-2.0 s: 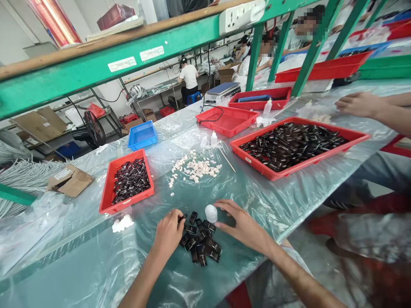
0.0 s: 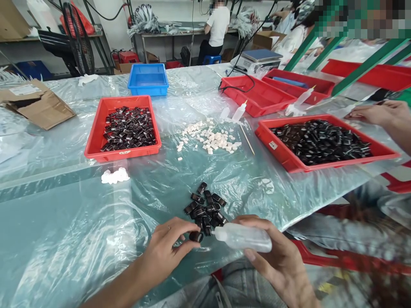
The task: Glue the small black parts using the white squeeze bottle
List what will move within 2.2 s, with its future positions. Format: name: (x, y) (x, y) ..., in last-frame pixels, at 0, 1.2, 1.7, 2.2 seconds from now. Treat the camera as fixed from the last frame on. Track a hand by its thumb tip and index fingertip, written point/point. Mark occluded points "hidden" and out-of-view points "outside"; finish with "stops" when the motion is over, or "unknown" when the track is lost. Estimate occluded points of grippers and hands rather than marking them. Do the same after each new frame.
white squeeze bottle: (244, 237) (236, 247) (231, 171) (231, 172)
small black part: (195, 236) (196, 245) (188, 236) (183, 229)
left hand: (200, 243)/(200, 229) (200, 246)/(201, 239) unknown
right hand: (235, 242)/(236, 229) (229, 253)/(229, 236) (231, 175)/(237, 169) (226, 148)/(231, 148)

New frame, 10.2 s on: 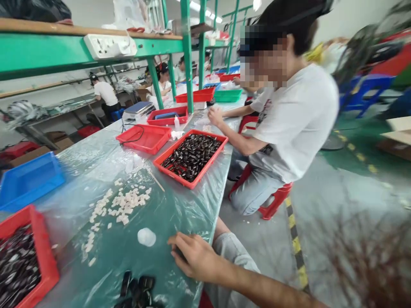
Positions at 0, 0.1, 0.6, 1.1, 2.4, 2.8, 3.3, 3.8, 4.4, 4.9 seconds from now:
white squeeze bottle: (146, 237) (146, 237) (146, 237) (146, 237) (146, 237) (149, 243) (151, 252) outside outside outside
small black part: hidden hidden hidden hidden (129, 288) (122, 282) (122, 301) outside outside outside
right hand: (175, 251)/(172, 256) (177, 250)/(174, 259) (179, 251)/(172, 257) (179, 253)/(176, 256) (169, 244)/(166, 233) (153, 244)/(153, 237) (157, 257)/(156, 249) outside outside outside

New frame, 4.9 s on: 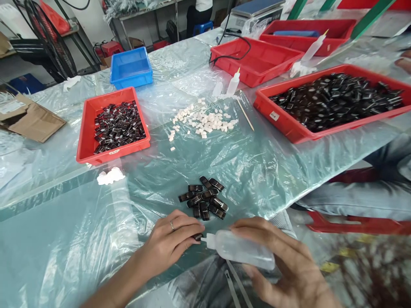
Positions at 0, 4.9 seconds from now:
white squeeze bottle: (241, 249) (225, 159)

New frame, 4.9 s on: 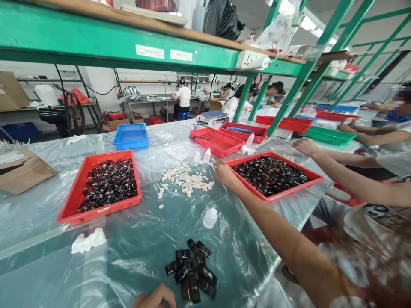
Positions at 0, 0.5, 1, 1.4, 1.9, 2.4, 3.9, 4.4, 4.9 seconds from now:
small black part: hidden hidden (160, 303) outside outside outside (124, 286) hidden hidden

